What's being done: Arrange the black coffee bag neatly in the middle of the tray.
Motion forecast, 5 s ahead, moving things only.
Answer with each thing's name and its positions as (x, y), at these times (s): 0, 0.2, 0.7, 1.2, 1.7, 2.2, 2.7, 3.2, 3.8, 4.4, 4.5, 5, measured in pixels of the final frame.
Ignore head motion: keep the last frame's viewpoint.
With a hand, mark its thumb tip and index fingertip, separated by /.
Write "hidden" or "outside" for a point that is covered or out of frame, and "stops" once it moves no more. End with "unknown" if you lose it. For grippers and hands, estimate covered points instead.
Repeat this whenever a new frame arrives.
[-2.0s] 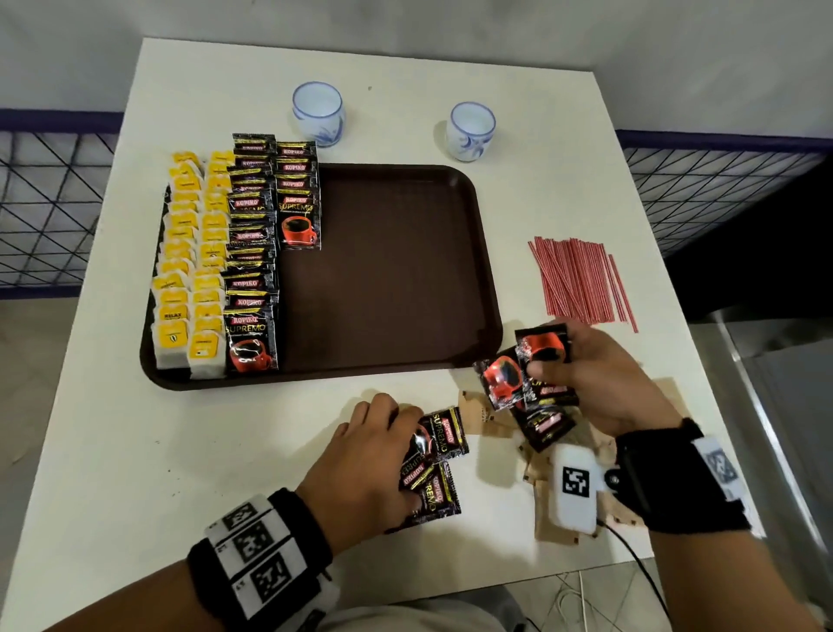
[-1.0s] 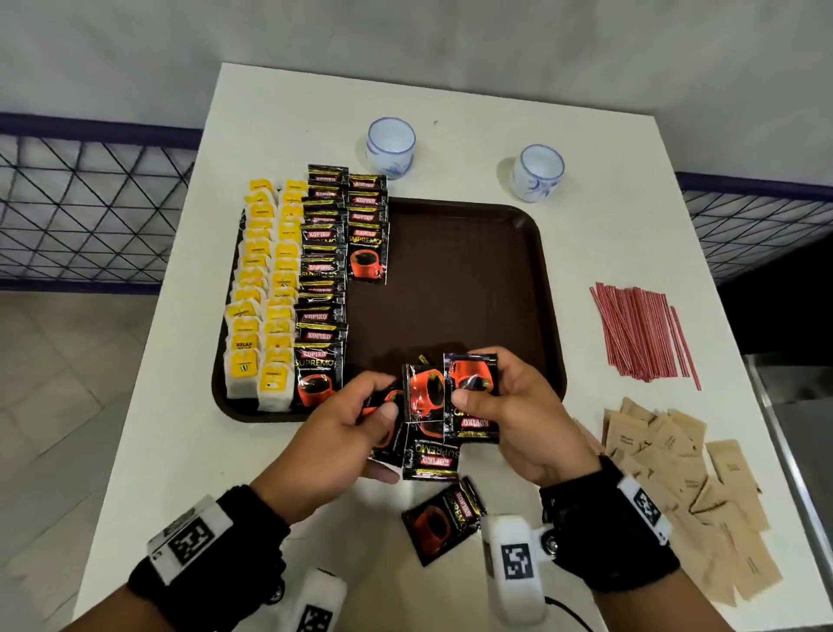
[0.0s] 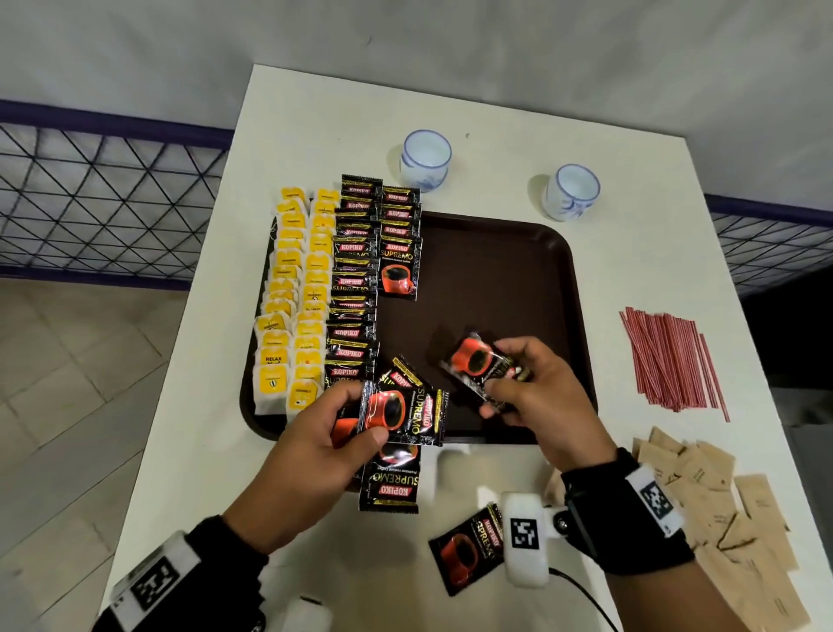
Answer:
bunch of black coffee sachets: (393, 427) (374, 434) (337, 438) (332, 442) (332, 441) (333, 438) (340, 430) (355, 436) (319, 431) stops
black coffee sachet: (478, 364) (472, 357) (406, 294) (387, 283) (385, 282) (384, 281) (371, 264) stops
black coffee sachet: (404, 412) (380, 419) (332, 414) (324, 413) (324, 410) (323, 407) (331, 398) (345, 379) (438, 314) (392, 309) (390, 305) (384, 301)
black coffee sachet: (392, 477) (372, 486) (332, 488) (325, 492) (326, 490) (325, 487) (335, 478) (361, 465) (328, 470) (316, 466) stops
left hand: (382, 431)/(388, 401) (362, 439)/(366, 407) (325, 439)/(329, 408) (319, 444)/(322, 412) (319, 444)/(325, 413) (321, 439)/(323, 406) (329, 430)/(333, 402) (357, 440)/(351, 392) (324, 448)/(316, 400) (312, 445)/(304, 394) stops
right hand: (487, 386)/(490, 354) (491, 354)/(508, 341) (440, 281)/(442, 272) (421, 271)/(422, 263) (416, 266)/(418, 257) (416, 264)/(423, 256) (399, 294)/(401, 290) (389, 387)/(405, 381) (481, 303)/(485, 295) (429, 297)/(427, 291) (425, 293)/(424, 285) (414, 284)/(420, 276)

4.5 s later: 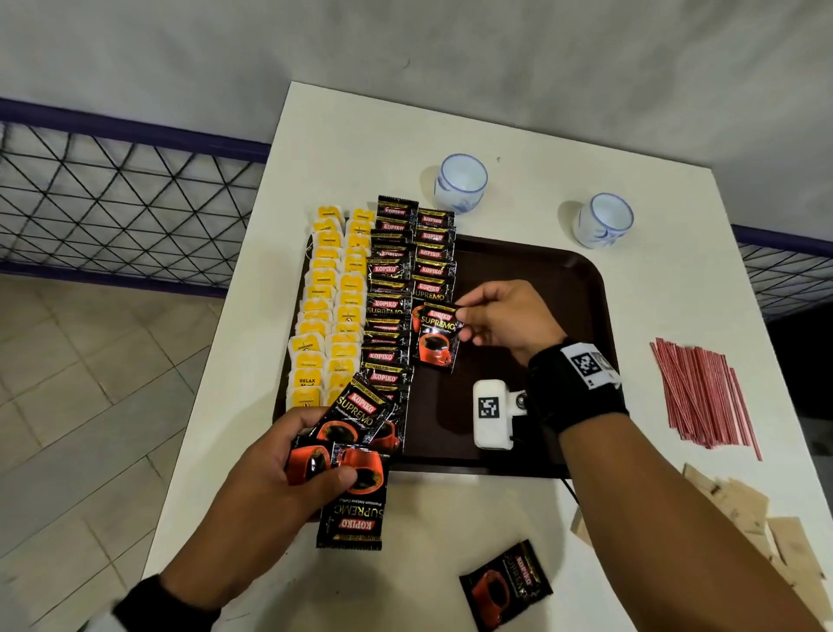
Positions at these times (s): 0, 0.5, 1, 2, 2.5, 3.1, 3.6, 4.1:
bunch of black coffee sachets: (349, 457) (353, 456) (365, 455) (342, 506) (338, 500) (345, 494) (377, 460) hidden
black coffee sachet: (354, 412) (358, 411) (373, 411) (486, 394) (434, 360) (426, 352) (437, 349) (437, 349)
black coffee sachet: (354, 498) (358, 496) (371, 495) (351, 522) (346, 514) (352, 507) (386, 472) (437, 436)
left hand: (349, 473)/(342, 421) (354, 472)/(346, 423) (367, 471)/(365, 420) (351, 498)/(352, 445) (347, 490)/(345, 440) (354, 482)/(351, 435) (380, 449)/(377, 411) (391, 450)/(392, 428)
right hand: (458, 318)/(459, 311) (447, 308)/(455, 301) (436, 330)/(444, 324) (511, 368)/(516, 367) (451, 332)/(454, 330) (440, 323)/(448, 317) (430, 401)/(441, 397) (454, 450)/(461, 446)

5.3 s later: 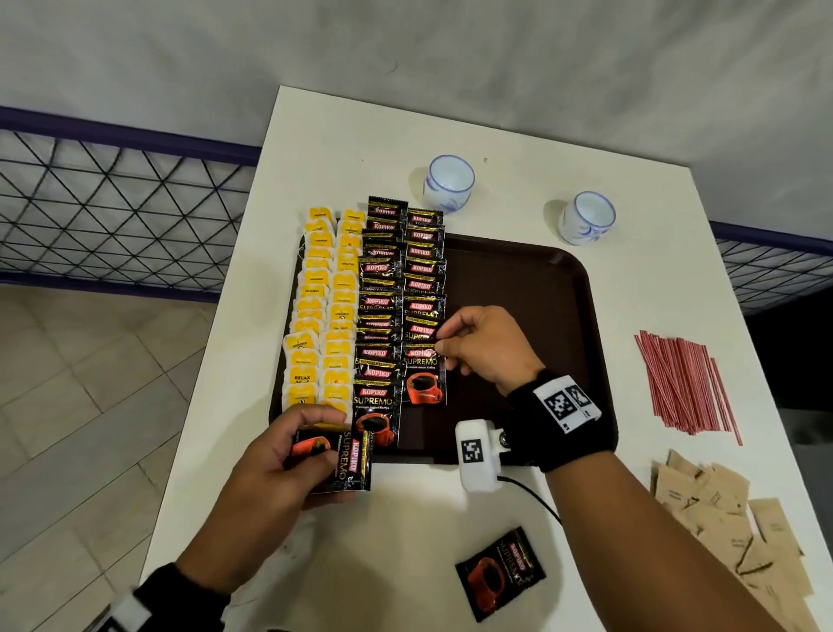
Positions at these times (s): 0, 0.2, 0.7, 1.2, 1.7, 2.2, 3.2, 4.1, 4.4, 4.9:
black coffee sachet: (333, 459) (345, 467) (402, 513) (390, 494) (410, 471) (443, 505) (434, 393) (426, 399) (429, 377) (429, 377)
black coffee sachet: (500, 573) (500, 573) (500, 573) (500, 573) (500, 573) (500, 573) (522, 560) (473, 539) (437, 493) (437, 471)
left hand: (332, 457)/(347, 424) (343, 465)/(344, 427) (405, 519)/(400, 500) (376, 463)/(383, 469) (398, 487)/(390, 476) (432, 494)/(437, 462) outside/(490, 568) (465, 536)/(480, 519) (428, 490)/(439, 489) (429, 478)/(436, 472)
right hand: (439, 347)/(442, 342) (440, 340)/(446, 335) (394, 484)/(395, 468) (418, 510)/(427, 499) (443, 476)/(450, 481) (463, 481)/(477, 477) (448, 369)/(450, 365) (443, 369)/(455, 358) (486, 378)/(492, 377) (459, 454)/(461, 456)

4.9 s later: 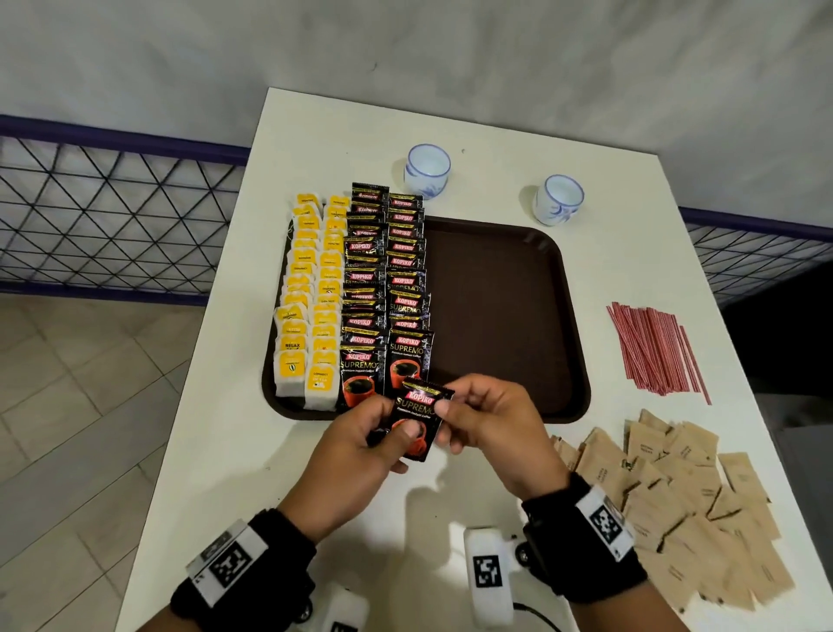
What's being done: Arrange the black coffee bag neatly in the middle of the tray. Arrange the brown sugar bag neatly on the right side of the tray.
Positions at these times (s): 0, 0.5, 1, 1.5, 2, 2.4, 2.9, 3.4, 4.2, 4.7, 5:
black coffee sachet: (416, 418) (414, 378) (407, 377) stops
pile of brown sugar packets: (673, 508) (673, 508) (673, 508) (673, 508) (673, 508) (673, 508) (701, 514) (679, 513) (622, 511) (611, 510) (607, 507)
left hand: (410, 427)/(416, 422) (365, 441)/(367, 427) (367, 444)/(368, 429) (368, 448)/(370, 435) (374, 452)/(377, 441) (439, 466)/(466, 466) (625, 502)/(597, 449) (620, 504)/(614, 440) (538, 527)/(541, 465) (568, 544)/(547, 460) (572, 545)/(550, 457)
right hand: (437, 405)/(438, 404) (433, 361)/(437, 356) (421, 360)/(429, 341) (424, 350)/(438, 343) (447, 369)/(455, 362) (618, 437)/(622, 429) (717, 527)/(743, 461) (672, 538)/(695, 470) (648, 533)/(636, 470) (618, 562)/(647, 498) (616, 552)/(635, 497)

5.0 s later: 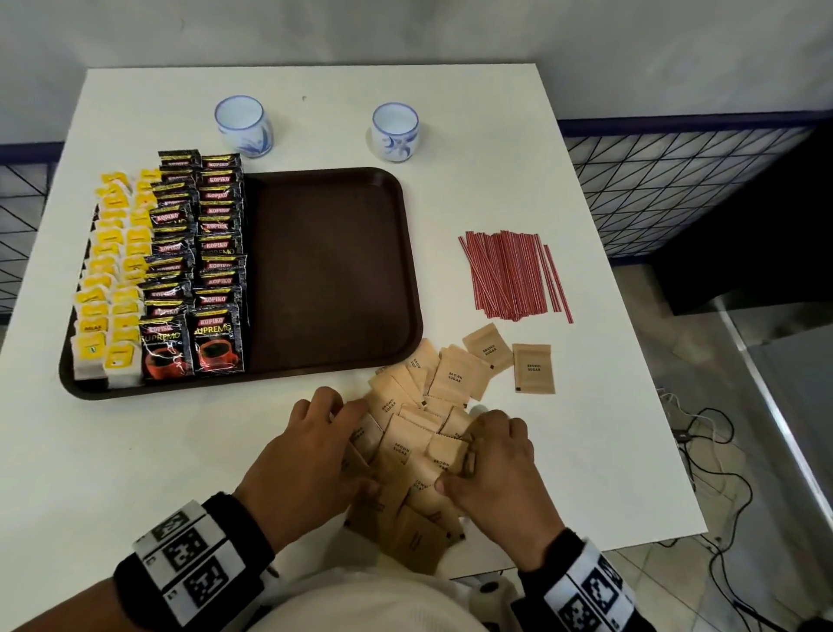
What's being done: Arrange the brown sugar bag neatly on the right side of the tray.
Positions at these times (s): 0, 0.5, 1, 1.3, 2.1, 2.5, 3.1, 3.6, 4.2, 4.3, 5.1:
pile of brown sugar packets: (419, 440) (421, 438) (417, 428) (397, 432) (284, 350) stops
stack of brown sugar packets: hidden (448, 461) (496, 431) (500, 396) (233, 339) (183, 318) (180, 304) (140, 292) (159, 320) (163, 322) (166, 321)
brown sugar packet: hidden hidden hidden hidden hidden hidden (148, 302) (165, 175) (236, 165) stops
brown sugar packet: hidden hidden hidden hidden hidden hidden hidden (134, 281) (156, 313) (159, 314) (163, 314)
left hand: (384, 483)/(373, 400) (382, 473)/(373, 402) (375, 458)/(370, 403) (373, 436)/(359, 388) (232, 353)/(240, 311) (174, 313)/(184, 290) (166, 296)/(174, 274) (120, 285)/(137, 262) (145, 318)/(150, 291) (149, 321)/(151, 291) (151, 321)/(161, 292)
right hand: (441, 484)/(467, 427) (455, 457)/(463, 438) (506, 426)/(517, 421) (514, 389)/(523, 382) (255, 338)/(238, 290) (179, 341)/(205, 293) (207, 298)/(211, 294) (257, 181)/(244, 177) (280, 158)/(278, 158) (278, 159)/(274, 158) (274, 162)/(272, 151)

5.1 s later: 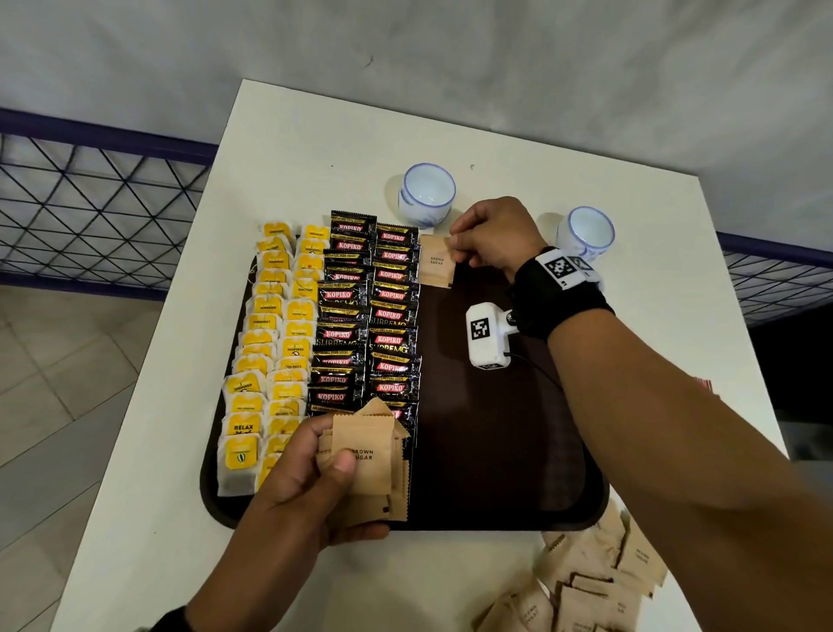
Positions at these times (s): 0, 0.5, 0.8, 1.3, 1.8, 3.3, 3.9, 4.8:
stack of brown sugar packets: (367, 465) (368, 465) (369, 466) (372, 465) (371, 453) (357, 424) (359, 434) (358, 431)
brown sugar packet: (363, 453) (364, 455) (365, 456) (368, 454) (367, 441) (474, 295) (443, 285) (435, 287)
left hand: (347, 461)/(360, 423) (348, 461)/(361, 427) (349, 459)/(362, 427) (350, 459)/(362, 422) (352, 448)/(363, 412) (342, 407)/(351, 379) (345, 420)/(353, 389) (346, 418)/(355, 390)
right hand: (453, 247)/(458, 237) (461, 250)/(458, 239) (462, 247)/(459, 236) (460, 248)/(459, 237) (469, 241)/(469, 234) (493, 301)/(492, 291) (459, 284)/(463, 279) (455, 289)/(454, 292)

